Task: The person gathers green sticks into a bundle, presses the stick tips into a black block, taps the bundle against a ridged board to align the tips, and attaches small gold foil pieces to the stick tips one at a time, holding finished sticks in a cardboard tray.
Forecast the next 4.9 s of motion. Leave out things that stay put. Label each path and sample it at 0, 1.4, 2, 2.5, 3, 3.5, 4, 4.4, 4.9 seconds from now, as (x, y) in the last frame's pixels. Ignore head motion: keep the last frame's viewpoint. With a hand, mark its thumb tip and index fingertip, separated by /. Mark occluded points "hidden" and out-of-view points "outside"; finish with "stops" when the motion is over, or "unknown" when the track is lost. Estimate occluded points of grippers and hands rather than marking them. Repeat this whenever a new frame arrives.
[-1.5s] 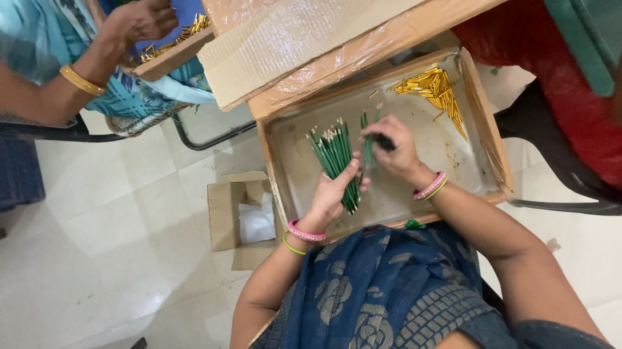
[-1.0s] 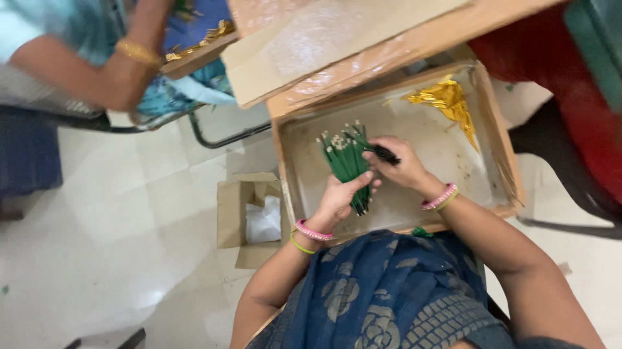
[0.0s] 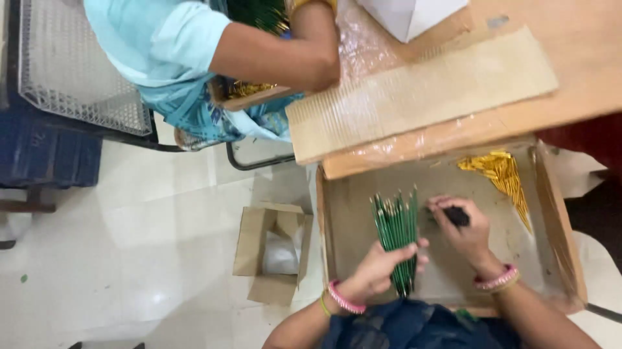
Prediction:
bundle of green sticks with black ends: (453, 215) (444, 245) (442, 241) (439, 239) (437, 235) (447, 240) (435, 230) (425, 224) (429, 220)
fanned bunch of green sticks: (398, 238) (396, 269) (400, 265) (400, 261) (400, 259) (412, 264) (374, 237) (383, 234) (372, 226)
left hand: (413, 247)/(417, 234) (409, 273)/(414, 264) (413, 276)/(419, 266) (412, 275)/(419, 257) (412, 276)/(418, 264) (422, 286)/(427, 281) (389, 243)/(390, 234) (399, 253)/(402, 249) (390, 235)/(395, 226)
right hand: (434, 209)/(444, 203) (416, 244)/(432, 239) (416, 240)/(432, 237) (410, 242)/(429, 236) (409, 237)/(427, 232) (422, 239)/(436, 235) (416, 220)/(419, 213) (404, 242)/(397, 225) (415, 220)/(417, 204)

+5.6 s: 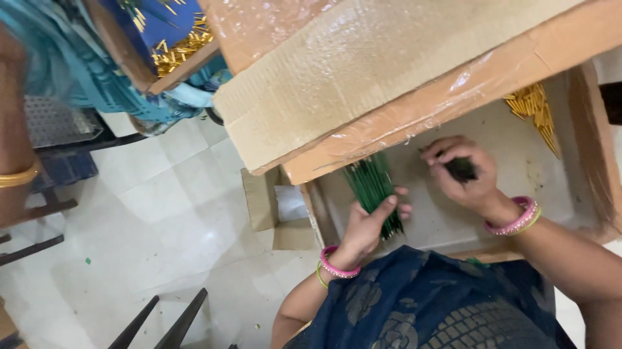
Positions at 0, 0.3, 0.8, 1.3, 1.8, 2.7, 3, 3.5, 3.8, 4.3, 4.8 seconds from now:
bundle of green sticks with black ends: (458, 168) (445, 175) (424, 174) (442, 173) (429, 181) (446, 174) (432, 183) (433, 174) (441, 159) (456, 150) (441, 160)
fanned bunch of green sticks: (373, 190) (379, 188) (380, 190) (373, 187) (372, 189) (376, 186) (377, 191) (369, 179) (367, 180) (371, 175) (379, 170)
left hand: (391, 197)/(393, 179) (395, 197)/(404, 187) (402, 203)/(406, 195) (391, 195)/(397, 180) (390, 195)/(399, 183) (395, 195)/(398, 176) (402, 199)/(405, 190) (390, 187)/(396, 180) (388, 189)/(392, 175) (388, 184)/(391, 170) (391, 179)/(397, 169)
right hand: (433, 166)/(442, 158) (421, 173)/(422, 166) (407, 194)/(394, 174) (417, 175)/(419, 163) (405, 186)/(405, 168) (422, 168)/(424, 162) (417, 184)/(407, 163) (418, 170)/(408, 153) (413, 157)/(418, 144) (432, 144)/(438, 140) (419, 155)/(422, 149)

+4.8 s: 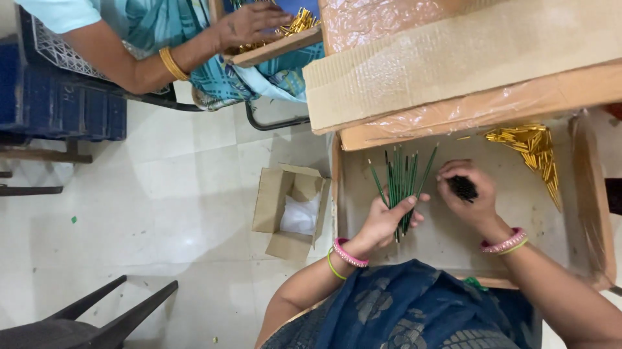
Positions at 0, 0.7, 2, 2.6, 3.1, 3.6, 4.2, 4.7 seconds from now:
bundle of green sticks with black ends: (462, 187) (444, 195) (465, 183) (434, 196) (449, 190) (440, 187) (456, 185) (459, 187)
fanned bunch of green sticks: (401, 187) (400, 188) (402, 184) (404, 191) (395, 181) (401, 178) (416, 179) (416, 179)
left hand: (411, 197)/(418, 191) (413, 197)/(415, 194) (409, 195)/(414, 181) (409, 196)/(407, 194) (404, 188)/(411, 173) (405, 188)/(411, 171) (402, 181)/(399, 163) (380, 174)/(411, 168)
right hand: (443, 180)/(448, 173) (434, 192)/(430, 170) (446, 177)/(451, 168) (422, 197)/(418, 177) (430, 187)/(435, 177) (423, 188)/(430, 179) (441, 182)/(449, 169) (435, 186)/(435, 176)

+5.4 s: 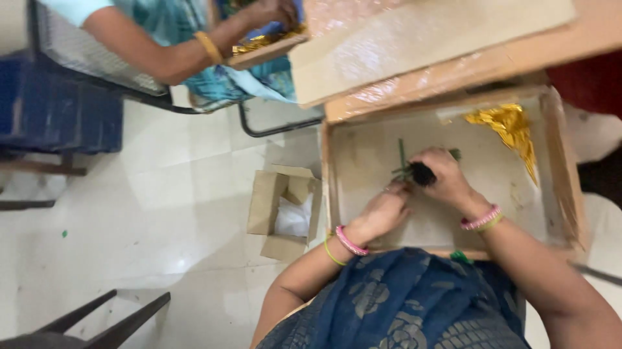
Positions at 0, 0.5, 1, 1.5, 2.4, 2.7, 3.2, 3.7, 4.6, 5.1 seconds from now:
bundle of green sticks with black ends: (428, 171) (441, 174) (435, 157) (439, 162) (437, 167) (437, 168) (447, 170) (442, 176) (438, 188) (436, 190)
left hand: (409, 212)/(410, 195) (409, 213)/(413, 206) (388, 190)/(397, 174) (391, 190)/(397, 168) (409, 196)/(397, 160) (428, 186)/(406, 135) (442, 194)/(460, 163) (431, 197)/(428, 188) (293, 95)/(289, 83) (261, 54)/(184, 31)
right hand: (414, 177)/(410, 162) (414, 184)/(402, 171) (424, 171)/(429, 146) (430, 154)/(438, 145) (425, 156)/(439, 145) (423, 157)/(439, 149) (423, 165)/(436, 152) (419, 171)/(430, 164) (428, 173)/(438, 168) (424, 178)/(434, 173)

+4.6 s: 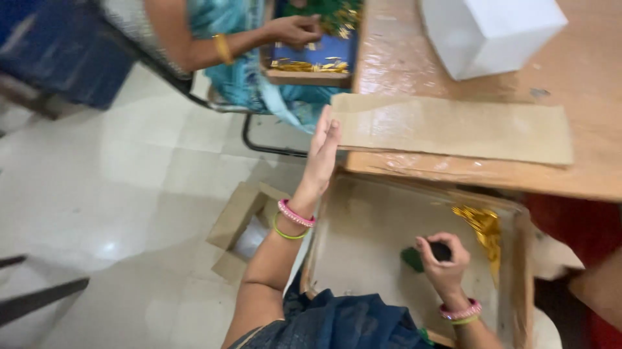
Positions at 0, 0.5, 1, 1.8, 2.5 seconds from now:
bundle of green sticks with black ends: (427, 255) (424, 256) (419, 250) (413, 244) (412, 244)
white cardboard box cover: (488, 31) (488, 31) (488, 31) (488, 31) outside
left hand: (333, 122)/(330, 109) (349, 81)/(284, 31) (525, 67)/(548, 12) (461, 8)/outside (409, 19)/outside
right hand: (422, 238)/(433, 237) (417, 242)/(428, 240) (413, 240)/(422, 237) (404, 233)/(415, 231) (405, 229)/(414, 227)

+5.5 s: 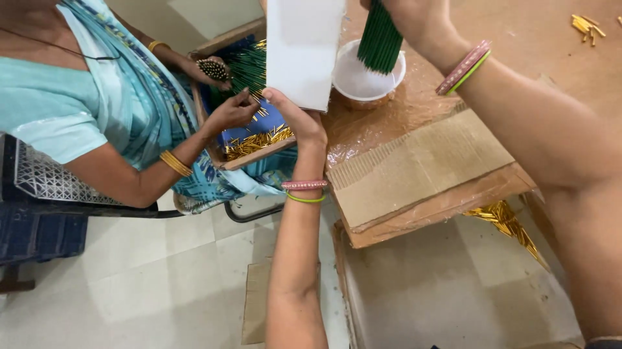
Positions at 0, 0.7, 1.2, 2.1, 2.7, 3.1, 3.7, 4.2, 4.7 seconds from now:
bundle of green sticks with black ends: hidden (384, 44) (384, 47) (436, 75) (420, 146) (420, 143) (447, 147) (444, 134) (421, 133)
white cardboard box cover: (303, 50) (315, 58) (318, 60) (340, 58) (384, 68) (376, 70) hidden hidden hidden
left hand: (264, 95)/(282, 68) (268, 98)/(288, 72) (269, 97)/(280, 70) (294, 84)/(284, 62) (367, 87)/(316, 51) (351, 84)/(309, 60) (351, 89)/(337, 106) (345, 84)/(331, 100) (343, 88)/(332, 103)

